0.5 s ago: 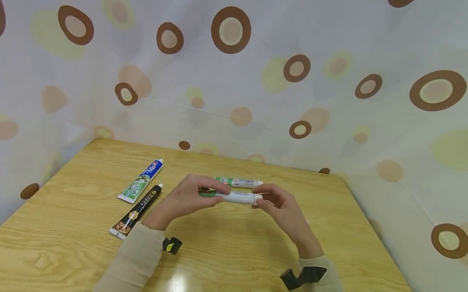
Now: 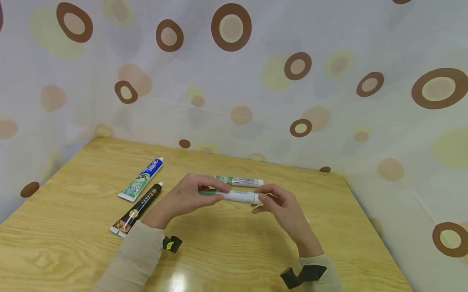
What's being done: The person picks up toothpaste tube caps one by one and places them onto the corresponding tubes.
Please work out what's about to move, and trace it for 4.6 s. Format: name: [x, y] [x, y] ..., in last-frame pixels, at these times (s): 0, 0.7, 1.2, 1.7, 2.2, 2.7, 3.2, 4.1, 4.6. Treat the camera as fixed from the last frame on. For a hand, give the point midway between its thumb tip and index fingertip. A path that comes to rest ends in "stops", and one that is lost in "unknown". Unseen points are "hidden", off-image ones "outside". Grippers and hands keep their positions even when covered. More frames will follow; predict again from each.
left hand: [232, 194] [234, 196] [234, 197] [237, 198] [238, 197] [239, 195] [240, 199] [234, 189] [214, 178]
right hand: [261, 193] [261, 192] [261, 191] [262, 191] [264, 192] [265, 191] [265, 195] [267, 194] [287, 187]

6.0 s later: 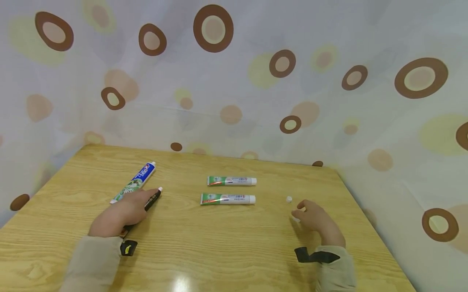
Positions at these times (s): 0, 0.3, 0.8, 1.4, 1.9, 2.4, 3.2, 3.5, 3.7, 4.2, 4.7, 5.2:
black toothpaste tube: [140, 210] [150, 211] [160, 204] [163, 203] [165, 196] [167, 186] [183, 179] [189, 179] [192, 179] [210, 180] [220, 190] [221, 189]
wide white toothpaste cap: [295, 217] [294, 216] [293, 215] [292, 213] [291, 213] [291, 212] [288, 201] [290, 197] [289, 194] [281, 192] [273, 190] [253, 190]
left hand: [160, 198] [169, 199] [177, 196] [179, 195] [181, 189] [181, 180] [195, 179] [200, 180] [203, 181] [218, 182] [227, 192] [226, 191]
right hand: [298, 206] [294, 207] [293, 208] [292, 210] [291, 210] [291, 209] [289, 196] [290, 192] [289, 191] [281, 189] [274, 188] [259, 188]

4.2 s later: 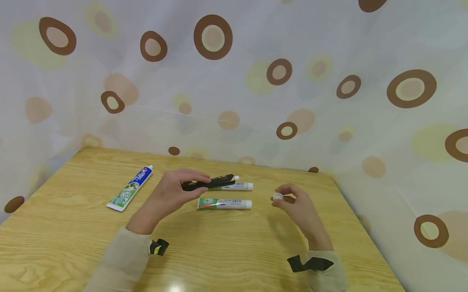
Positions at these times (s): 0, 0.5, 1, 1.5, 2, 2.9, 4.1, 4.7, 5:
black toothpaste tube: [207, 183] [217, 193] [217, 193] [219, 196] stops
wide white toothpaste cap: [277, 196] [269, 194] [250, 194] [251, 195] [252, 196] [252, 198] stops
left hand: [215, 185] [224, 195] [223, 195] [224, 199] stops
right hand: [277, 194] [270, 192] [255, 192] stops

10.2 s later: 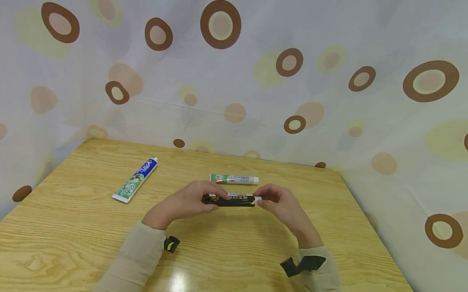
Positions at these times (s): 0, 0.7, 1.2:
black toothpaste tube: [227, 200] [226, 208] [224, 214]
wide white toothpaste cap: [258, 201] [256, 210] [254, 216]
left hand: [230, 202] [229, 209] [229, 214]
right hand: [259, 196] [258, 205] [256, 209]

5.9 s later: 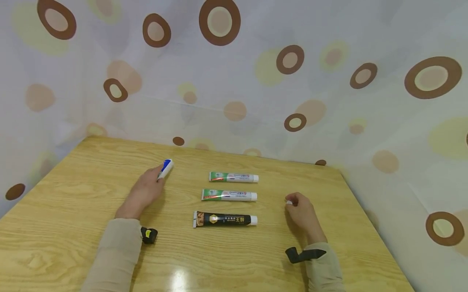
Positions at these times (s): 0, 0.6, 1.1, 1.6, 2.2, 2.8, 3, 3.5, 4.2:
blue and green toothpaste tube: [161, 175] [162, 173] [174, 167] [188, 168] [207, 177] [218, 188] stops
small white toothpaste cap: [289, 202] [289, 203] [290, 201] [290, 189] [279, 181] [256, 188] stops
left hand: [172, 169] [176, 171] [185, 167] [196, 170] [212, 180] [223, 191] stops
right hand: [291, 199] [290, 200] [290, 197] [292, 184] [279, 178] [260, 185] stops

